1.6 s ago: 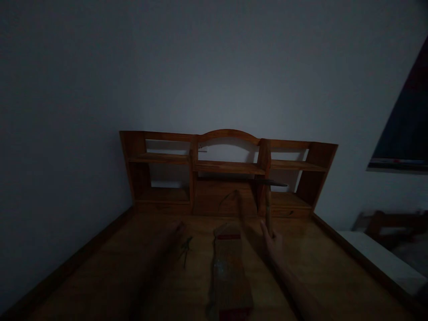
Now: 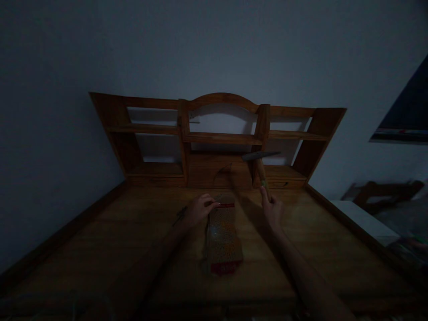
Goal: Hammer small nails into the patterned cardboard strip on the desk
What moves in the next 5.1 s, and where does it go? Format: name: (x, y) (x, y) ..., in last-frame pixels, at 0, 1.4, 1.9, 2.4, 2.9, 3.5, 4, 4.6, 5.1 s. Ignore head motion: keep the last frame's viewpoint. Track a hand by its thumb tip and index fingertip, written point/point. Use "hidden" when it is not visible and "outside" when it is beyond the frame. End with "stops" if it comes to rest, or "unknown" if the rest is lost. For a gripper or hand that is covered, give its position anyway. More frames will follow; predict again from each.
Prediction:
wooden-handled hammer: (263, 177) (245, 194) (247, 197) (246, 198) (246, 200) (251, 191) (247, 198) (255, 192) (254, 193)
small metal nail: (218, 203) (217, 205) (217, 206) (217, 207) (217, 208) (217, 209) (217, 210) (207, 196) hidden
left hand: (218, 204)/(216, 206) (219, 207)/(217, 209) (219, 209)/(217, 209) (219, 210)/(216, 210) (218, 210)/(216, 211) (219, 212)/(216, 211) (220, 212)/(216, 210) (205, 195)/(205, 196) unknown
right hand: (263, 190)/(263, 203) (253, 197)/(264, 198) (252, 198)/(264, 200) (249, 200)/(262, 202) (250, 200)/(263, 203) (254, 195)/(267, 198) (249, 200)/(262, 203) (260, 194)/(271, 200) (260, 196)/(270, 203)

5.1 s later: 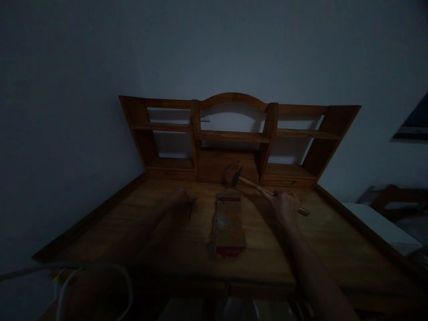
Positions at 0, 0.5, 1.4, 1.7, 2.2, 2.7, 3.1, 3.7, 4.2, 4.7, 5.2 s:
wooden-handled hammer: (259, 188) (261, 190) (258, 190) (257, 191) (257, 191) (257, 190) (256, 190) (252, 196) (252, 196) (251, 197) (257, 188)
small metal nail: hidden hidden (221, 196) (224, 199) (224, 200) (224, 202) stops
right hand: (265, 191)/(275, 199) (265, 191)/(277, 199) (261, 191)/(273, 199) (261, 191)/(273, 200) (261, 191)/(274, 200) (261, 191)/(272, 199) (260, 192)/(273, 195) (255, 197)/(270, 199) (255, 197)/(269, 199) (255, 198)/(268, 199) (261, 191)/(274, 192)

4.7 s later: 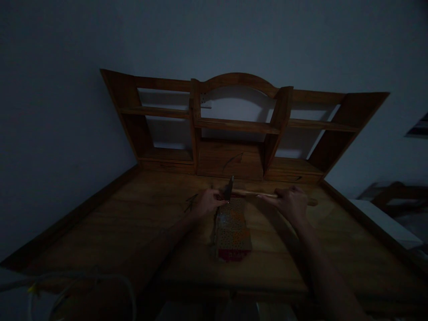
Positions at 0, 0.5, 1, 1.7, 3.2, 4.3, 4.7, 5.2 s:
wooden-handled hammer: (258, 194) (264, 184) (262, 188) (260, 192) (268, 179) (264, 181) stops
small metal nail: (227, 202) (226, 201) (226, 200) (226, 201) (213, 188) stops
small metal nail: hidden hidden hidden hidden (194, 187) (221, 197) (227, 197) (230, 201)
left hand: (228, 202)/(225, 202) (227, 202)/(225, 201) (228, 201)/(226, 200) (227, 203)/(223, 202) (195, 188)/(194, 189) (221, 200)/(220, 197) (227, 199)/(226, 198) (231, 203)/(229, 203)
right hand: (263, 196)/(277, 197) (270, 188)/(282, 189) (267, 191)/(279, 193) (264, 194)/(277, 196) (272, 184)/(278, 194) stops

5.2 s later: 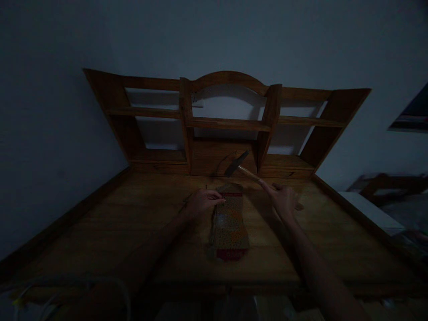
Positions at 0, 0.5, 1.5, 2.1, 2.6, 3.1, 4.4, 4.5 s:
wooden-handled hammer: (257, 178) (257, 179) (254, 191) (256, 187) (256, 193) (265, 180) (261, 182) (260, 185)
right hand: (262, 183)/(270, 191) (262, 183)/(272, 189) (258, 192)/(272, 193) (263, 188)/(275, 190) (260, 194)/(274, 194) (270, 183)/(280, 185) (266, 185)/(277, 188) (264, 186)/(276, 190)

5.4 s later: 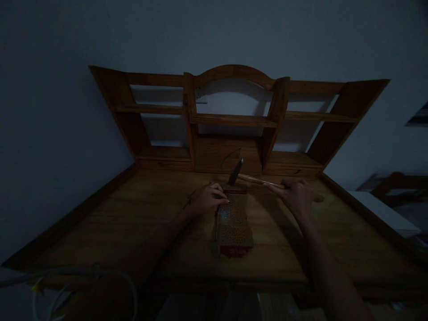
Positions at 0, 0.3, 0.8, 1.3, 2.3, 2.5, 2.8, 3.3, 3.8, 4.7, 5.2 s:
small metal nail: hidden hidden hidden hidden (220, 188) (227, 198) (227, 202) (227, 206) stops
left hand: (229, 202)/(228, 200) (229, 202)/(228, 200) (229, 202)/(228, 201) (200, 178)/(199, 179) (220, 191)/(219, 189) (226, 200)/(225, 199) (227, 205)/(226, 205) (227, 209)/(225, 208) stops

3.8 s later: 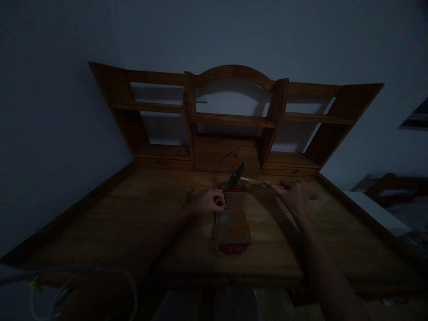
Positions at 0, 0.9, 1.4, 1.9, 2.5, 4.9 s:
wooden-handled hammer: (263, 184) (261, 186) (260, 186) (258, 189) (257, 192) (265, 186)
left hand: (225, 209)/(222, 207) (224, 209)/(223, 208) (226, 208)/(224, 207) (226, 205)/(226, 202) (227, 208)/(225, 206) (194, 191)/(190, 191)

